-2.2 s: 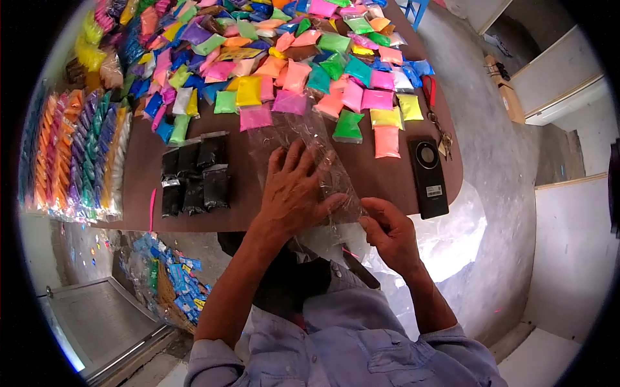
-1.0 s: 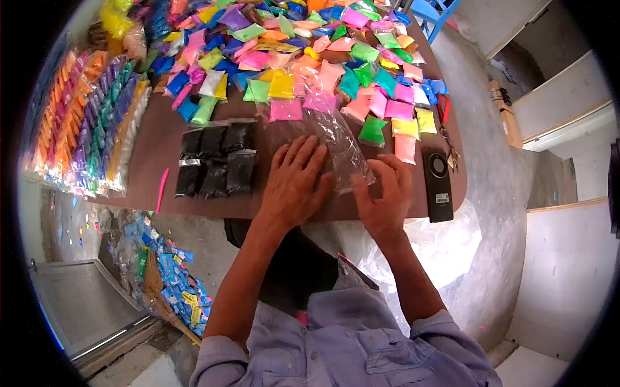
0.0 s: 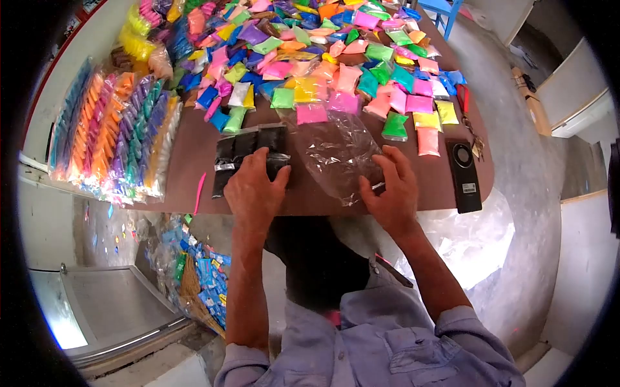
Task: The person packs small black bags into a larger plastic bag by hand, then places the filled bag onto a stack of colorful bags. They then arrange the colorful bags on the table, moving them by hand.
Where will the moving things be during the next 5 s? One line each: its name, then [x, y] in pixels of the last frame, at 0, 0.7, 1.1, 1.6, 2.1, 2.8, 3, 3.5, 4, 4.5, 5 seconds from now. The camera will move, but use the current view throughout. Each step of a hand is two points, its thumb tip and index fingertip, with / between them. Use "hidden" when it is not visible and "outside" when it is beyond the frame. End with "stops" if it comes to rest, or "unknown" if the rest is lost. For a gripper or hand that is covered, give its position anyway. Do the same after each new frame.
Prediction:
clear plastic bag: [334, 150] [335, 152] [334, 151] [333, 144] [343, 140] [346, 143] [345, 143] [344, 155] stops
small black packet: [277, 166] [307, 154] [345, 164] [366, 172] [378, 173] [394, 176] stops
small black packet: hidden [276, 177] [276, 177] [276, 177] [276, 177] [276, 177] [276, 177] [277, 173] [278, 170] [293, 174] [306, 184]
left hand: [283, 168]/[264, 150] [326, 150]/[309, 148] [343, 171]/[340, 157] [351, 179]/[359, 163] [360, 183]/[368, 166] [362, 191]/[376, 168] [361, 191]/[375, 168] [310, 176]/[302, 162] [297, 189]/[297, 178] [299, 188]/[292, 171] [301, 187]/[295, 166]
right hand: [366, 180]/[378, 157] [366, 180]/[374, 174] [377, 173]/[380, 171] [374, 177]/[380, 172] [390, 167]/[393, 159] [388, 168]/[393, 154] [387, 166]/[392, 153] stops

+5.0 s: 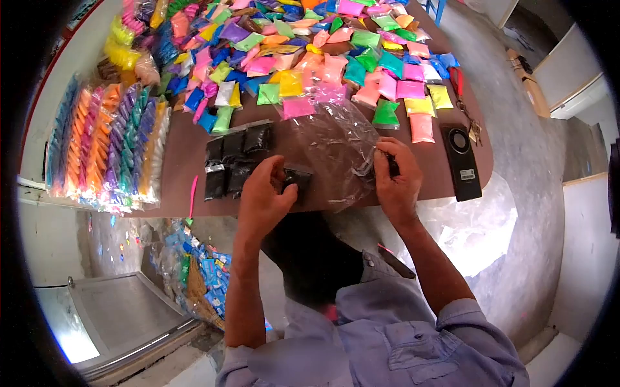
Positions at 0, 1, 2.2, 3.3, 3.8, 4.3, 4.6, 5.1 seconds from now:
clear plastic bag: [335, 146] [337, 140] [325, 141] [327, 152] [325, 141] stops
small black packet: [296, 180] [349, 164] [356, 180] [354, 183] [353, 182] [352, 184] stops
small black packet: [239, 178] [239, 178] [239, 178] [263, 166] [333, 158] [327, 153] [346, 158] [347, 162]
left hand: [292, 184]/[283, 162] [335, 172]/[336, 155] [341, 183]/[350, 162] [263, 177]/[246, 158] [328, 167]/[320, 155] [323, 162]/[317, 151] [322, 171]/[327, 157] [323, 175]/[333, 155]
right hand: [379, 153]/[381, 145] [379, 152]/[381, 143] [369, 156]/[370, 147] [367, 159]/[369, 149] [366, 159]/[369, 149] [365, 159]/[368, 150] [366, 159]/[368, 140] [362, 161]/[364, 139]

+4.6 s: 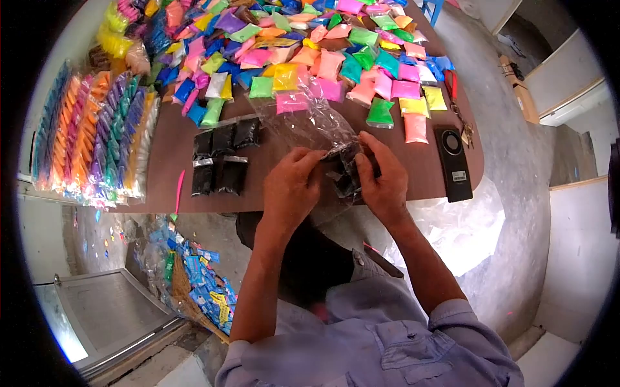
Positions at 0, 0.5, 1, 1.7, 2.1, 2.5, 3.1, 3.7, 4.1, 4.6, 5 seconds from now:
clear plastic bag: [318, 138] [315, 139] [314, 150] [315, 148] [314, 150] [312, 148] [314, 143] [307, 150] [310, 150] [307, 153] [305, 155]
small black packet: [231, 174] [231, 174] [231, 174] [253, 188] [256, 171] [309, 142] [332, 149] [327, 167] stops
left hand: [315, 168]/[321, 154] [315, 172]/[327, 152] [253, 173]/[243, 160] [254, 185]/[238, 164] [250, 177]/[242, 170] [300, 150]/[298, 140] [313, 152]/[321, 140] [309, 173]/[314, 161] [302, 174]/[303, 156] [197, 183]/[186, 176] [209, 196]/[195, 186]
right hand: [360, 157]/[363, 138] [356, 159]/[359, 136] [355, 159]/[359, 138] [356, 159]/[360, 139] [354, 159]/[359, 139] [355, 159]/[359, 139] [354, 158]/[358, 136] [348, 164]/[348, 143] stops

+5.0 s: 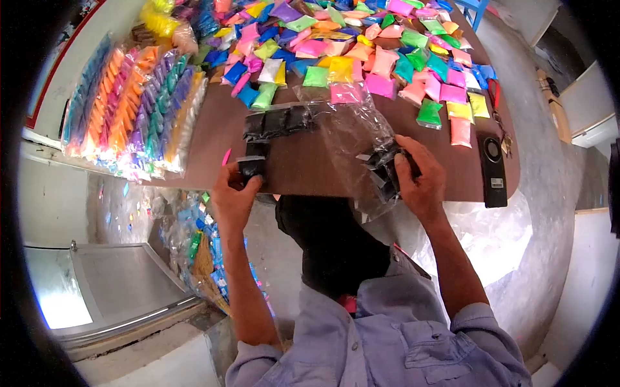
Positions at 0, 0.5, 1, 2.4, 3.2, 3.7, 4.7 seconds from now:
small black packet: [252, 168] [339, 141] [362, 144] [373, 149] [375, 151] [375, 149] hidden
small black packet: [258, 151] [258, 151] [258, 151] [258, 151] [261, 171] [317, 138] [361, 134]
left hand: [255, 176]/[241, 165] [343, 148]/[337, 135] [350, 147]/[349, 132] [351, 153]/[364, 131] [261, 180]/[249, 166] [323, 152]/[316, 135] [352, 139]/[353, 126]

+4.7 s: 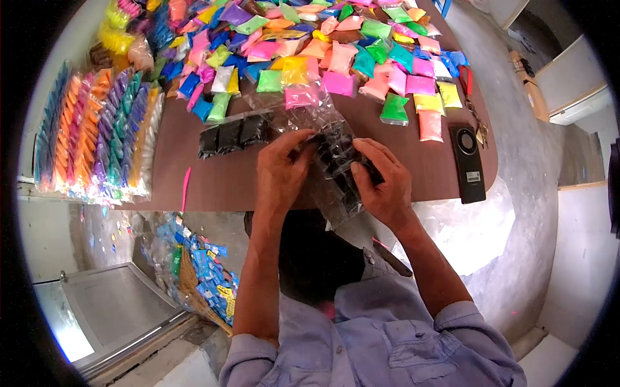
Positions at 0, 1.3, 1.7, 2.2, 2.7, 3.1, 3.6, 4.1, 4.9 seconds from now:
small black packet: [318, 141] [333, 147] [337, 146] [330, 151] [332, 147] [335, 148] [331, 150] [331, 149] hidden
small black packet: [255, 130] [255, 130] [255, 130] [255, 130] [255, 130] [258, 126] [235, 125] [296, 137] [323, 138]
left hand: [310, 147]/[309, 132] [323, 149]/[330, 135] [320, 150]/[317, 131] [294, 176]/[289, 156] [246, 130]/[240, 117] [252, 129]/[245, 108] [239, 132]/[226, 121] [291, 145]/[283, 141] [309, 143]/[311, 130]
right hand: [356, 165]/[358, 142] [344, 140]/[343, 119] [351, 138]/[350, 119] stops

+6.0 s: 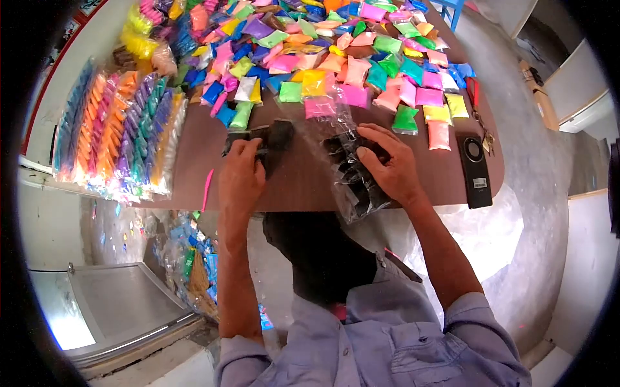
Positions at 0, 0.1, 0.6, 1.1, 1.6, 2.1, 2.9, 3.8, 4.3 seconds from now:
small black packet: [258, 157] [255, 167] [247, 190] [250, 203] [298, 124] [322, 128] [336, 140] [334, 146] [335, 146]
small black packet: [235, 140] [235, 140] [235, 140] [235, 140] [235, 140] [235, 140] [235, 140] [235, 146] [240, 158]
left hand: [256, 159]/[259, 143] [254, 166]/[256, 153] [243, 191]/[236, 174] [248, 201]/[243, 192] [293, 133]/[289, 124] [313, 139]/[311, 129] [320, 153]/[327, 138] [230, 146]/[219, 138] [244, 168]/[237, 160]

